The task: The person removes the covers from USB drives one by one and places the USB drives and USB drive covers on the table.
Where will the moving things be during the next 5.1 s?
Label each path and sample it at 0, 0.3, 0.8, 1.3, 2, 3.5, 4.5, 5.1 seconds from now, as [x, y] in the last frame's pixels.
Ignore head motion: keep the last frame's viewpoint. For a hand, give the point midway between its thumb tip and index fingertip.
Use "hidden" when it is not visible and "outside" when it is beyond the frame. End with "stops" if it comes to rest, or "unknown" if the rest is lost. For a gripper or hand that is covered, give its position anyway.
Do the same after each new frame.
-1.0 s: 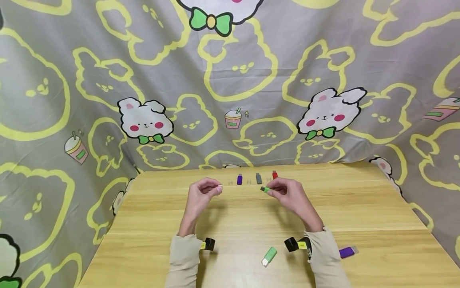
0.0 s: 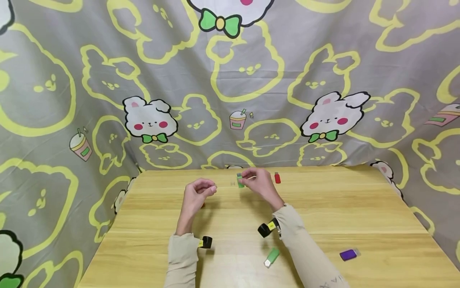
green USB drive: [241, 182] [229, 174] [225, 179] stops
purple USB drive: [349, 255] [349, 255] [349, 255] [349, 255] [349, 255] [349, 255] [349, 253] [334, 234]
left hand: [215, 187] [214, 188] [211, 189] [210, 189] [212, 188] [222, 182] [227, 188] [228, 189]
right hand: [240, 180] [230, 174] [225, 173] [223, 178] [234, 173] [312, 195] [348, 258] [334, 238]

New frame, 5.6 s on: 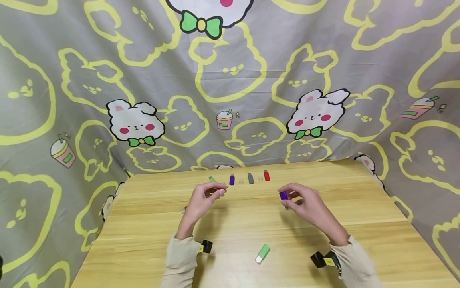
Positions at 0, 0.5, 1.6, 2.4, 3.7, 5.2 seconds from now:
purple USB drive: [284, 195] [263, 191] [249, 198] [259, 193] [272, 193] [272, 193]
clear USB cover: hidden [258, 198] hidden [221, 188] [227, 192] [264, 195]
left hand: [225, 191] [238, 195] [247, 197] [223, 187] [227, 192] [267, 195]
right hand: [282, 199] [261, 190] [250, 200] [261, 196] [273, 191] [289, 187]

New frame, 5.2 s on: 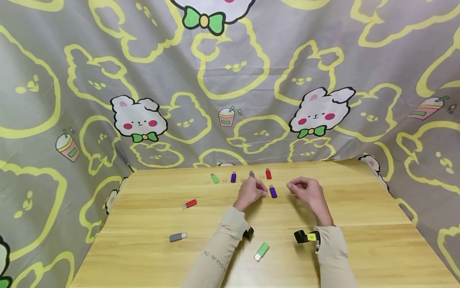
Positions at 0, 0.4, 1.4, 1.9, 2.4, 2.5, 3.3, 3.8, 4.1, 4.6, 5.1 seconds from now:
green USB drive: [262, 251] [262, 251] [262, 251] [262, 251] [261, 251] [261, 251] [258, 230] [250, 193] [247, 189] [245, 192] [246, 194]
clear USB cover: [257, 258] [257, 258] [257, 258] [257, 258] [257, 258] [257, 259] [252, 229] [245, 192] [241, 186] [242, 190] [241, 190]
left hand: [268, 194] [268, 193] [236, 189] [228, 187] [226, 188] [227, 188] [229, 189] [235, 188] [238, 184] [242, 191] [242, 192]
right hand: [290, 186] [289, 187] [276, 190] [258, 223] [260, 257] [261, 258] [257, 233] [249, 194] [248, 189] [246, 193] [247, 195]

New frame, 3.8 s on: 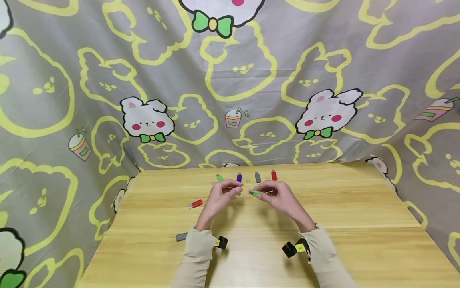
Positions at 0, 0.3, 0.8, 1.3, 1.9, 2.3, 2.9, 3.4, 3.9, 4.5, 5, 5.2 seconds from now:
green USB drive: [257, 194] [253, 189] [251, 193] [252, 194] [255, 193] [266, 188] [261, 193] stops
clear USB cover: [251, 192] [247, 186] [248, 190] [247, 191] [246, 191] [237, 189] [238, 192] [239, 194] [247, 195] [254, 196] stops
left hand: [241, 188] [244, 185] [248, 191] [249, 193] [245, 190] [237, 188] [239, 194] [239, 196] [247, 196] [256, 195] [252, 191] [244, 186]
right hand: [256, 195] [255, 190] [253, 193] [253, 195] [258, 195] [266, 189] [262, 191] [260, 195] [267, 185] [280, 181] [278, 181] [275, 181]

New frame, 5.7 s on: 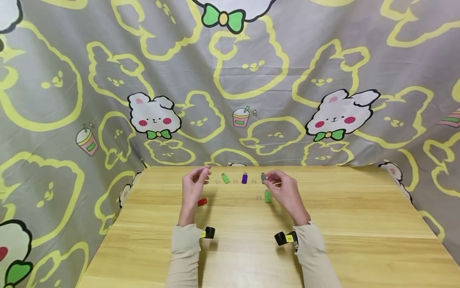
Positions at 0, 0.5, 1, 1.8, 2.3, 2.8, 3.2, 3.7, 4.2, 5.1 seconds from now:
red USB drive: [202, 202] [202, 202] [199, 201] [211, 195] [231, 190] [235, 188] [236, 188] [237, 189] [253, 184] [245, 199]
clear USB cover: [194, 206] [194, 206] [194, 205] [207, 197] [226, 189] hidden hidden hidden [216, 183] [229, 194]
left hand: [208, 169] [181, 173] [173, 178] [183, 178] [210, 180] [234, 186] [235, 187] [235, 187] [217, 182] [228, 195]
right hand: [265, 180] [217, 195] [195, 202] [208, 201] [229, 194] [235, 190] [236, 191] [237, 192] [251, 185] [247, 197]

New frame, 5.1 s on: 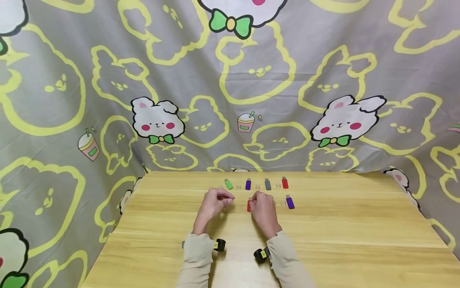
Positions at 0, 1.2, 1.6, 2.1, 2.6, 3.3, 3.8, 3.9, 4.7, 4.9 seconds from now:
clear USB cover: [234, 200] [241, 207] stops
gray USB drive: [189, 242] [189, 242] [189, 242] [189, 242] [189, 242] [192, 243] [217, 208] [224, 202] [250, 191] [250, 191]
left hand: [233, 201] [238, 196] [208, 171] [160, 176] [144, 194] [150, 192] [179, 180] [189, 179] [246, 194] [246, 194]
right hand: [251, 203] [258, 194] [247, 195] [216, 210] [193, 236] [192, 246] [213, 213] [221, 207] [253, 187] [254, 188]

